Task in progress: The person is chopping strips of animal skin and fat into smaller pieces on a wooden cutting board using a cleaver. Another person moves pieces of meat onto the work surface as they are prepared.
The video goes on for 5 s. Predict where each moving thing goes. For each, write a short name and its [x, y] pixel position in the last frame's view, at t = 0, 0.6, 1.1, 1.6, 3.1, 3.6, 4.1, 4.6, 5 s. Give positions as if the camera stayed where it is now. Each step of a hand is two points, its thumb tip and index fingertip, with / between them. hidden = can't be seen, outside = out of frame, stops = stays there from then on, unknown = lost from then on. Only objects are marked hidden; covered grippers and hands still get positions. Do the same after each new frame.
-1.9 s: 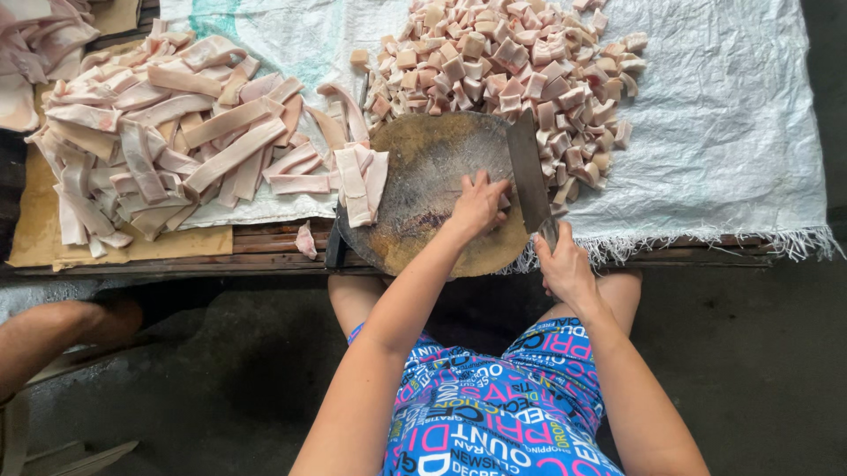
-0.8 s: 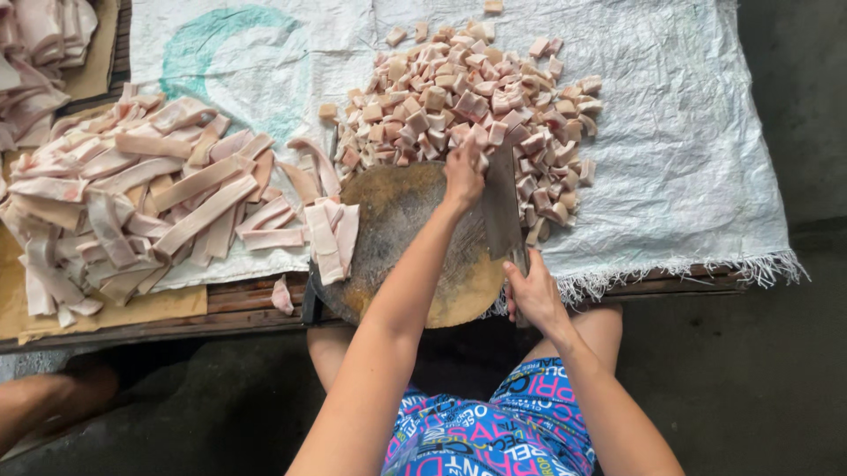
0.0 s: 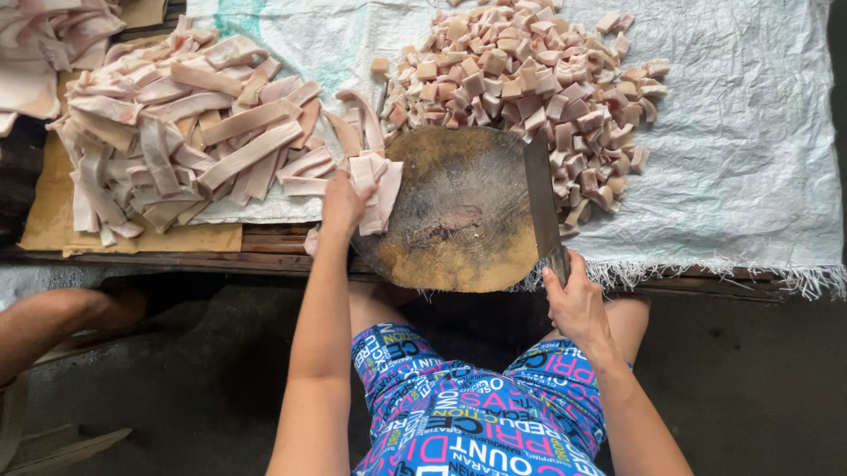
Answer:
metal cleaver: [543, 201] [537, 216] [529, 214] [512, 228] [502, 219] [487, 178] [508, 191] [503, 229] [485, 188]
strip of pork skin: [365, 190] [436, 188] [487, 196] [485, 197] [482, 205] stops
left hand: [375, 188]/[346, 174] [422, 197]/[425, 188] [495, 209]/[492, 181] [487, 197]/[495, 191] [476, 207]/[482, 198] [478, 218]/[484, 200] [470, 223]/[468, 195] [477, 206]/[483, 200] [473, 218]/[485, 202]
right hand: [546, 271]/[560, 254] [543, 278]/[559, 256] [545, 278]/[560, 264] [525, 289]/[545, 274] [519, 280]/[536, 264] [502, 234]/[520, 217] [521, 258]/[534, 244] [518, 292]/[535, 277] [502, 249]/[522, 236]

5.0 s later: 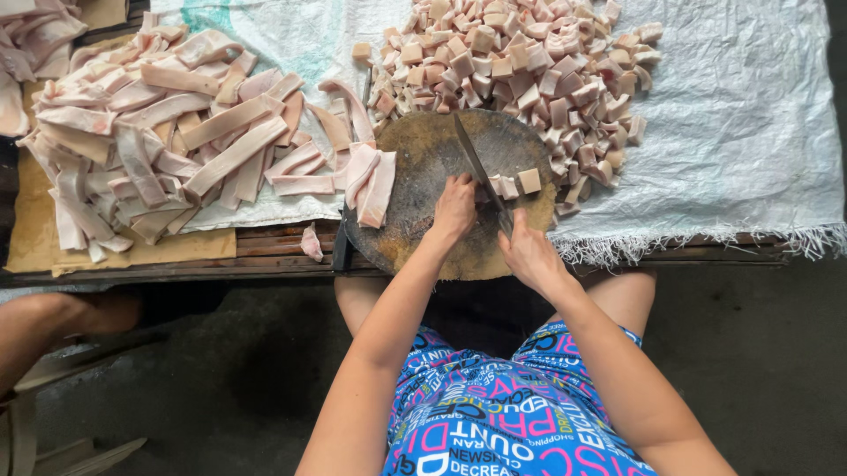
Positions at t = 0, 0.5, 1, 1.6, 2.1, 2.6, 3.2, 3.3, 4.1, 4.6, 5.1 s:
metal cleaver: [479, 172] [498, 161] [489, 224] [472, 187] [500, 179] [543, 181] [526, 111] [550, 92] [538, 141] [552, 150] [525, 190]
strip of pork skin: [482, 190] [474, 197] [476, 197] [475, 196] [473, 202] [523, 181] [527, 165] [523, 154] hidden hidden hidden
left hand: [469, 203]/[480, 186] [430, 204]/[422, 175] [467, 197]/[466, 189] [465, 208]/[470, 196] [470, 212]/[463, 192] [521, 204]/[514, 159] [522, 180]/[521, 159] [518, 172]/[515, 156] [496, 201]/[494, 199] [406, 120]/[410, 102] [366, 175]/[347, 169]
right hand: [502, 233]/[520, 218] [518, 226]/[530, 207] [513, 290]/[525, 271] [494, 249]/[511, 234] [519, 249]/[533, 228] [546, 240]/[565, 219] [542, 183]/[556, 165] [557, 158]/[567, 142] [555, 200]/[569, 182] [555, 227]/[571, 207] [536, 253]/[552, 233]

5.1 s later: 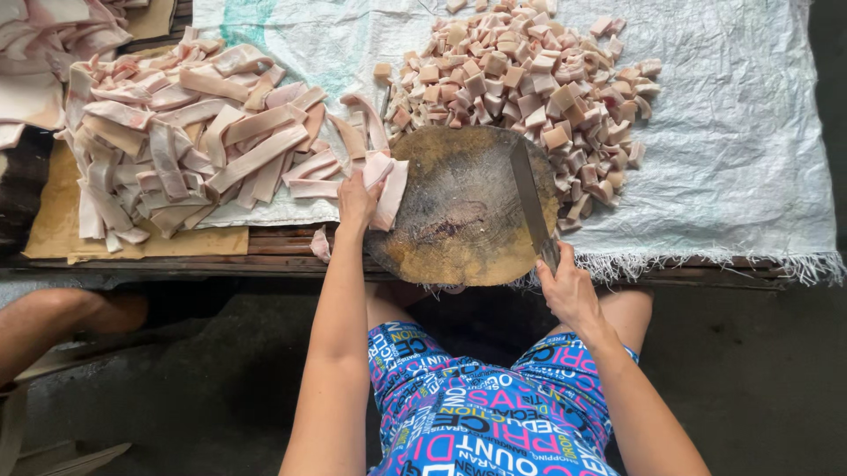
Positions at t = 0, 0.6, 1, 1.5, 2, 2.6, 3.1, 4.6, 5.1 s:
metal cleaver: [531, 201] [536, 197] [525, 202] [511, 212] [493, 167] [511, 163] [497, 210] [483, 190] [489, 226]
strip of pork skin: [373, 172] [488, 200] [495, 196] [492, 195] [490, 190] [486, 200] [484, 200] [472, 205] [476, 205]
left hand: [380, 182]/[362, 177] [486, 198]/[487, 189] [500, 214]/[492, 183] [489, 191]/[490, 194] [488, 193]/[488, 191] [480, 214]/[478, 189] [476, 200]/[480, 194] [468, 215]/[464, 197] [465, 205]/[469, 202]
right hand: [539, 260]/[555, 243] [546, 258]/[559, 241] [537, 263]/[556, 246] [529, 277]/[546, 259] [512, 231]/[528, 217] [529, 229]/[544, 210] [518, 275]/[535, 252] [507, 254]/[520, 233] [513, 291]/[526, 270]

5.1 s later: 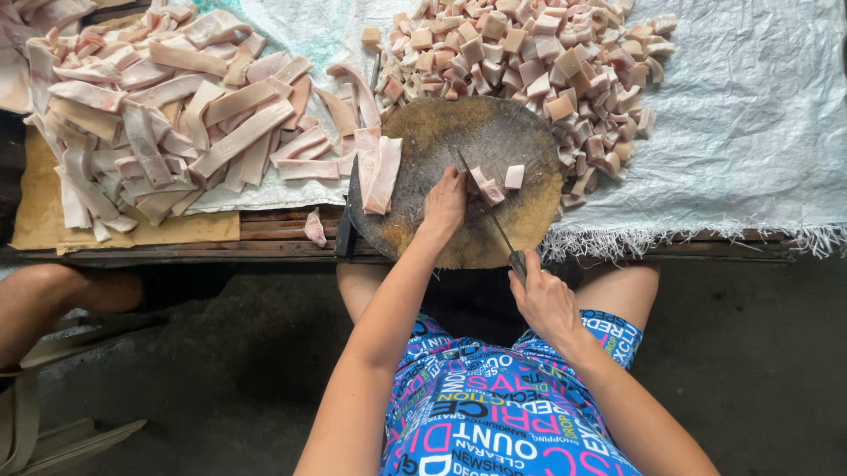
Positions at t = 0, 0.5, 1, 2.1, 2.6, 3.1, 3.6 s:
metal cleaver: [487, 208] [475, 180] [468, 141] [465, 181] [472, 155] [553, 156] [541, 165]
strip of pork skin: [474, 184] [471, 185] [471, 189] [472, 195] [465, 196] [489, 187] [521, 186]
left hand: [463, 183]/[466, 179] [463, 179]/[462, 180] [468, 200]/[466, 180] [454, 192]/[459, 189] [461, 202]/[457, 192] [490, 199]/[487, 166] [526, 211]/[531, 168]
right hand: [513, 274]/[527, 252] [502, 240]/[516, 223] [495, 198]/[508, 185] [491, 241]/[504, 223] [491, 211]/[507, 189] [557, 209]/[559, 210] [545, 232]/[560, 221]

